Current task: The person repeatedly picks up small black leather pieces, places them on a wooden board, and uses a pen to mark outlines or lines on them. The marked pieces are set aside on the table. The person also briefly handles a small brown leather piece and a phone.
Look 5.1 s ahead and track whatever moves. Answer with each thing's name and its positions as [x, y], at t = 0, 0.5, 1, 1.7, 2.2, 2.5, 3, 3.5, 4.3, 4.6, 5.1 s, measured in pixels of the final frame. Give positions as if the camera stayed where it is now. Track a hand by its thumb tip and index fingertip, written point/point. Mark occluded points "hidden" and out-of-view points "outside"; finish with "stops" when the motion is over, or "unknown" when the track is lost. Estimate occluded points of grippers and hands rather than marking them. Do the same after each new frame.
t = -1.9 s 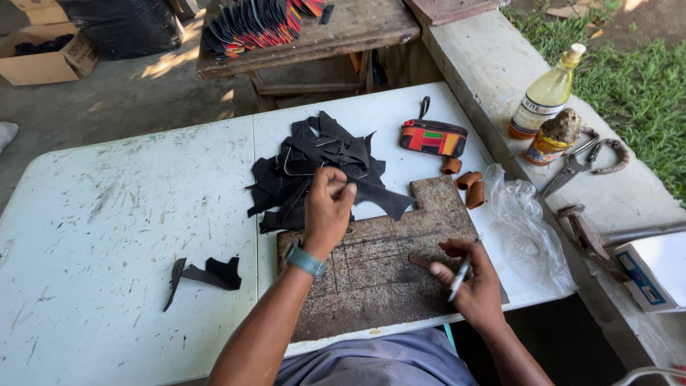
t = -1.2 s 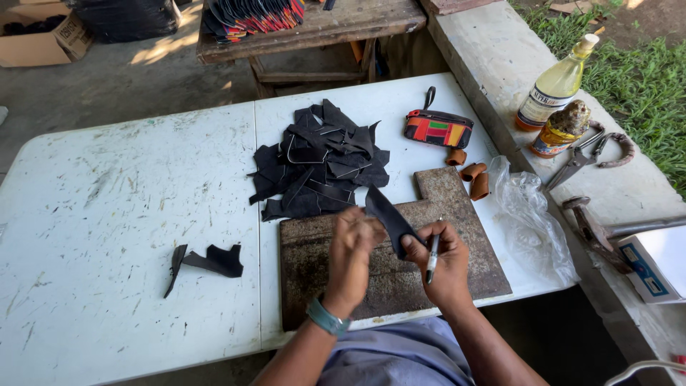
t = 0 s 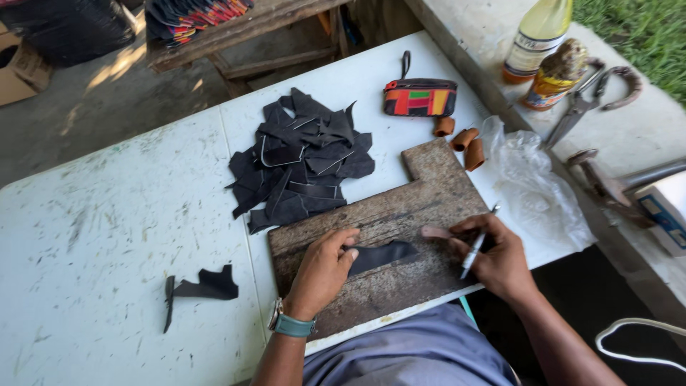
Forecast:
pen: [477, 244] [401, 267] [410, 256] [404, 265] [410, 266] [423, 258] [431, 241] [438, 241] [443, 234] [416, 244] [425, 220]
small brown leather template: [435, 232] [368, 268] [363, 266] [363, 270] [359, 268] [359, 268] [359, 268] [360, 266] [360, 266] [359, 266] [326, 243]
long notched black leather scrap: [381, 255] [358, 266] [366, 258] [366, 260] [366, 257] [366, 256] [370, 255] [370, 255] [370, 255] [371, 253] [371, 212]
left hand: [355, 253]/[356, 232] [349, 264]/[353, 245] [353, 275]/[349, 265] [343, 269]/[350, 262] [338, 268]/[344, 259] [339, 268]/[339, 256] [357, 283]/[349, 260] [357, 290]/[332, 235] [268, 243]/[266, 225] [353, 279]/[338, 238] [320, 259]/[295, 231]
right hand: [451, 243]/[458, 230] [386, 274]/[389, 259] [394, 264]/[394, 246] [384, 273]/[388, 254] [399, 268]/[393, 255] [414, 255]/[408, 242] [416, 243]/[418, 232] [432, 242]/[427, 230] [436, 236]/[430, 221] [400, 253]/[404, 233] [402, 219]/[413, 213]

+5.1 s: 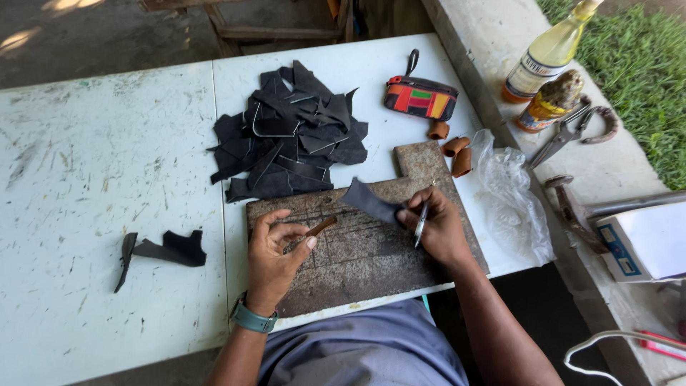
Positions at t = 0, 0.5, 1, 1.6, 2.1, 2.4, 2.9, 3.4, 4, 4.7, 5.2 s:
pen: [422, 218] [426, 155] [332, 181] [302, 145] [349, 152] [333, 162] [347, 175] [413, 229] [395, 241] [381, 238] [383, 261]
small brown leather template: [320, 226] [324, 231] [318, 234] [312, 251] [307, 247] [307, 247] [291, 243] [295, 242] [350, 244] [341, 239] [342, 253]
long notched black leather scrap: [371, 202] [400, 124] stops
four-sided black leather scrap: hidden hidden hidden hidden hidden hidden hidden [364, 224] [345, 233] [341, 244] [331, 232]
left hand: [312, 240]/[290, 209] [314, 243]/[293, 213] [310, 248]/[289, 219] [305, 263]/[291, 238] [297, 260]/[284, 237] [298, 262]/[284, 238] [282, 257]/[266, 234] [286, 255]/[271, 232] [343, 249]/[340, 222] [332, 251]/[324, 228] [332, 265]/[324, 240]
right hand: [399, 214]/[411, 209] [408, 151]/[423, 147] [338, 182]/[329, 158] [300, 147]/[300, 132] [344, 158]/[344, 152] [337, 171]/[330, 149] [345, 169]/[340, 159] [395, 239]/[399, 207] [384, 245]/[383, 223] [366, 248]/[368, 227] [366, 262]/[372, 248]

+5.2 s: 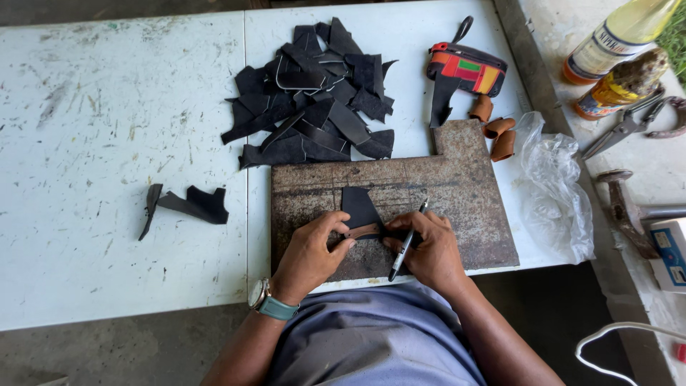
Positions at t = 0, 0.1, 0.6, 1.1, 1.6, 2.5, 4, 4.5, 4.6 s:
pen: [406, 243] [406, 241] [403, 253] [403, 257] [411, 240] [343, 208] [377, 190] [352, 215] [349, 208]
small brown leather template: [363, 231] [362, 230] [359, 234] [360, 235] [366, 231] hidden hidden [352, 236] [346, 238]
left hand: [353, 242]/[346, 215] [351, 243]/[345, 208] [342, 235]/[339, 206] [343, 234]/[339, 208] [365, 264]/[367, 234] [379, 282]/[372, 255] [367, 271]/[366, 243] [340, 238]/[335, 233] [332, 244]/[326, 238]
right hand: [388, 242]/[395, 228] [387, 242]/[394, 228] [386, 250]/[385, 238] [386, 251]/[385, 240] [408, 227]/[401, 213] [337, 232]/[341, 223] [365, 212]/[368, 207] [358, 233]/[358, 195] [360, 233]/[357, 186]

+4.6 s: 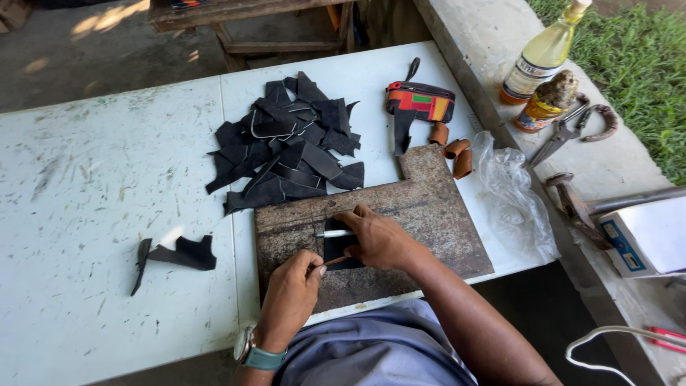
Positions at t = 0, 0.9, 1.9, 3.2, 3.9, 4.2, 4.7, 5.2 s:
pen: [337, 233] [459, 170] [310, 120] [384, 89] [344, 156] [328, 150] [261, 142] [265, 130]
small brown leather template: [336, 261] [325, 266] [265, 147] [267, 85] [290, 105] [239, 117] [235, 131] [247, 143]
four-sided black leather scrap: [340, 240] [398, 195] [374, 81] stops
black leather strip: hidden hidden hidden [329, 125] [366, 93] stops
curved black leather scrap: hidden hidden hidden [274, 61] [276, 79] [237, 92] stops
pile of black leather scraps: [285, 145] [285, 145] [285, 145] [285, 145] [291, 143] [272, 151] [256, 158] [244, 130]
left hand: [323, 268]/[317, 263] [319, 272]/[311, 270] [268, 174]/[267, 158] [270, 111]/[271, 101] [296, 130]/[295, 114] [242, 137]/[243, 131] [236, 145]/[235, 147] [249, 161]/[248, 157]
right hand: [349, 255]/[342, 212] [409, 186]/[412, 175] [317, 141]/[314, 119] [360, 93]/[367, 94] [341, 170]/[343, 141] [328, 168]/[328, 143] [277, 142]/[264, 135] [279, 131]/[270, 123]

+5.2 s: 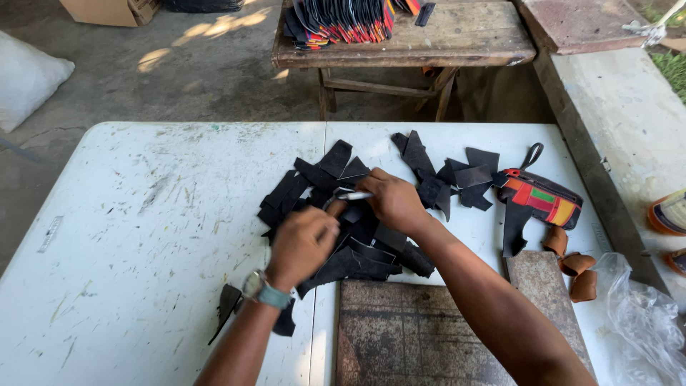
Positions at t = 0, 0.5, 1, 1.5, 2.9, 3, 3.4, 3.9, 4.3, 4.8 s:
pen: [355, 195] [449, 209] [484, 239] [499, 247] [395, 226] [401, 221] [455, 205] [565, 187] [484, 232] [390, 236]
small brown leather template: [336, 208] [355, 238] [375, 232] [397, 222] [348, 158] [346, 157] [414, 196] [287, 189] [280, 212] [312, 164]
jagged black leather scrap: hidden [410, 203] [441, 237] [435, 260] [482, 200] stops
narrow black leather strip: hidden hidden hidden hidden hidden [378, 217] [419, 207] [489, 179] [502, 197] [502, 197]
left hand: [335, 229]/[334, 223] [352, 259]/[349, 254] [371, 251]/[366, 249] [400, 254]/[393, 252] [348, 180]/[345, 175] [341, 174]/[343, 173] [402, 217]/[402, 203] [298, 210]/[297, 196] [307, 266]/[283, 218] [324, 192]/[312, 180]
right hand: [370, 199]/[362, 189] [423, 209]/[427, 216] [456, 233]/[460, 239] [451, 256]/[443, 250] [401, 239]/[415, 204] [399, 235]/[413, 203] [412, 216]/[416, 209] [510, 185]/[517, 181] [476, 239]/[479, 220] [407, 238]/[396, 217]

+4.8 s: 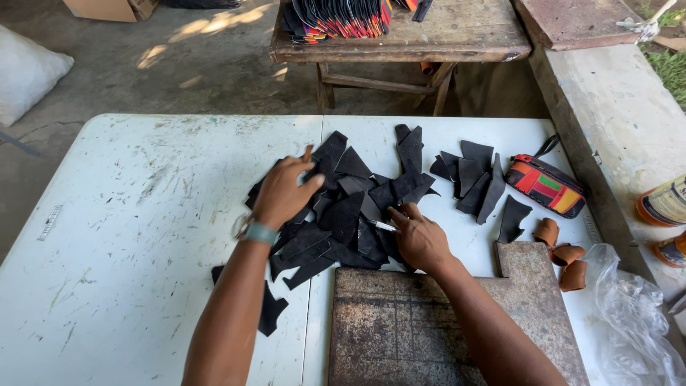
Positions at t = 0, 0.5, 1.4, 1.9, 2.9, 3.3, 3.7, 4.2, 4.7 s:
pen: [385, 226] [385, 226] [406, 215] [396, 202] [408, 215] [410, 225] [387, 227] [381, 230] [402, 215]
small brown leather template: [308, 153] [305, 162] [273, 141] [321, 167] [303, 135] [304, 131] [296, 141] hidden hidden
curved black leather scrap: [331, 151] [322, 160] [299, 157] [357, 203] [466, 180] stops
left hand: [320, 182]/[308, 169] [308, 178]/[308, 171] [275, 166]/[277, 162] [312, 188]/[328, 189] [305, 170]/[297, 159] [304, 147]/[304, 150] [304, 163]/[289, 161] [292, 173]/[298, 180] [286, 194]/[284, 196]
right hand: [402, 228]/[391, 208] [398, 232]/[391, 208] [394, 218]/[401, 194] [385, 207]/[380, 234] [396, 220]/[405, 212] [400, 234]/[411, 220] [373, 264]/[396, 200] [372, 265]/[382, 202] [387, 224]/[399, 234]

